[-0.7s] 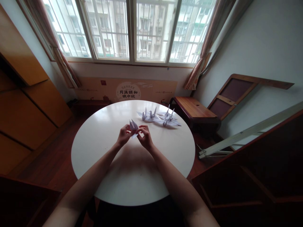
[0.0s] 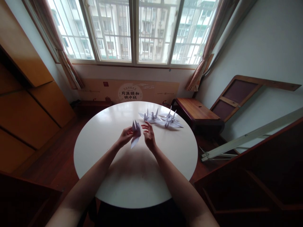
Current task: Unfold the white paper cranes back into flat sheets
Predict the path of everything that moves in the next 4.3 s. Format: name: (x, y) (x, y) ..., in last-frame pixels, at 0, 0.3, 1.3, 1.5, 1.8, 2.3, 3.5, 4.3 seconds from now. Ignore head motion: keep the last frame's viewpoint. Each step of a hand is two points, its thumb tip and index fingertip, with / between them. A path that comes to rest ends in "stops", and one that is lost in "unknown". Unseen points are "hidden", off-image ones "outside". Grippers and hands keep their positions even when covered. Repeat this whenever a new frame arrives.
right hand: (144, 132)/(144, 122) (139, 132)/(140, 125) (140, 131)/(140, 131) (141, 129)/(139, 131) (138, 132)/(140, 133) (139, 131)/(144, 128) (145, 129)/(145, 128) (145, 129)/(143, 129)

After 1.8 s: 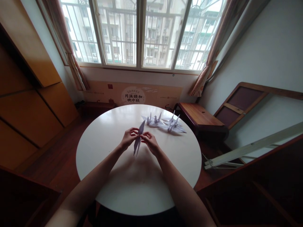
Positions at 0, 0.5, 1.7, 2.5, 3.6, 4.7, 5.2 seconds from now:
white paper crane: (140, 136) (141, 134) (142, 133) (142, 133) (142, 129) (138, 126) (147, 133)
left hand: (142, 136)/(140, 131) (140, 132)/(140, 130) (140, 132)/(138, 133) (140, 133)/(140, 131) (141, 134)/(141, 132) (136, 128)/(136, 130) (144, 141)/(144, 140)
right hand: (141, 136)/(143, 136) (142, 134)/(148, 131) (148, 132)/(148, 131) (148, 132)/(147, 132) (144, 133)/(145, 131) (148, 131)/(144, 131) (156, 128)/(149, 130)

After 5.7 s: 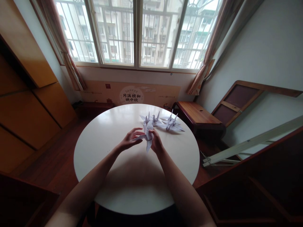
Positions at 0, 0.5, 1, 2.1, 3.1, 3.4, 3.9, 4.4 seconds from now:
white paper crane: (147, 133) (146, 133) (145, 134) (140, 130) (138, 132) stops
left hand: (142, 141)/(143, 131) (140, 135)/(143, 131) (142, 140)/(144, 134) (139, 133)/(135, 133) (140, 135)/(135, 134) (139, 134)/(134, 133) (135, 131)/(132, 131) (134, 130)/(136, 128)
right hand: (149, 130)/(146, 128) (147, 131)/(147, 128) (146, 132)/(146, 129) (149, 129)/(143, 132) (142, 133)/(140, 131) (142, 134)/(140, 132) (141, 134)/(143, 129) (144, 133)/(144, 131)

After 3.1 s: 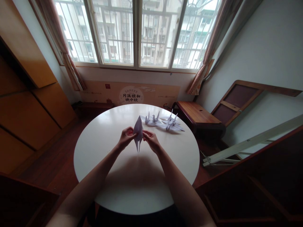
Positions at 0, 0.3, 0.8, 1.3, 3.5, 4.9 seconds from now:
white paper crane: (138, 132) (138, 132) (137, 132) (138, 132) (136, 138) (139, 131)
left hand: (140, 135)/(135, 134) (138, 134)/(134, 133) (135, 131)/(132, 131) (134, 130)/(135, 128) unknown
right hand: (142, 133)/(140, 131) (141, 134)/(140, 132) (141, 134)/(143, 129) (144, 133)/(144, 131) (147, 134)/(147, 134) (151, 128)/(152, 128)

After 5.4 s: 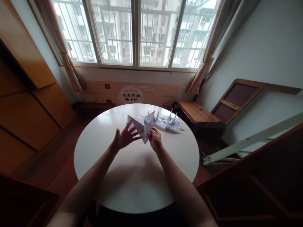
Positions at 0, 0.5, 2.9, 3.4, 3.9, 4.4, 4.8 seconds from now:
white paper crane: (143, 127) (137, 130) (126, 133) (137, 138) (137, 139) (114, 132) (107, 134)
left hand: (121, 125)/(134, 121) (132, 127)/(134, 124) unknown
right hand: (149, 128)/(150, 128) (143, 133)/(144, 130) (151, 138)/(139, 137) (150, 132)/(148, 130) (146, 136)/(147, 131) (163, 129)/(165, 124) (165, 127)/(167, 121)

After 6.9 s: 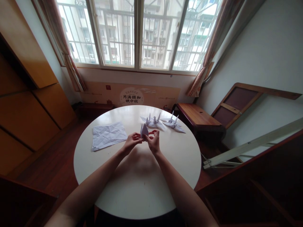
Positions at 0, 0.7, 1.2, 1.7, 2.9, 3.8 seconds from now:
white paper crane: (144, 132) (143, 132) (142, 131) (142, 131) (136, 132) (135, 132)
left hand: (144, 139)/(142, 137) (142, 137)/(140, 136) (141, 137)/(139, 136) (140, 135)/(140, 134) (135, 129)/(134, 133) (135, 130)/(132, 126)
right hand: (144, 134)/(151, 132) (142, 136)/(143, 135) (143, 135)/(145, 133) (142, 136)/(146, 131) (140, 140)/(143, 132) (138, 143)/(140, 137)

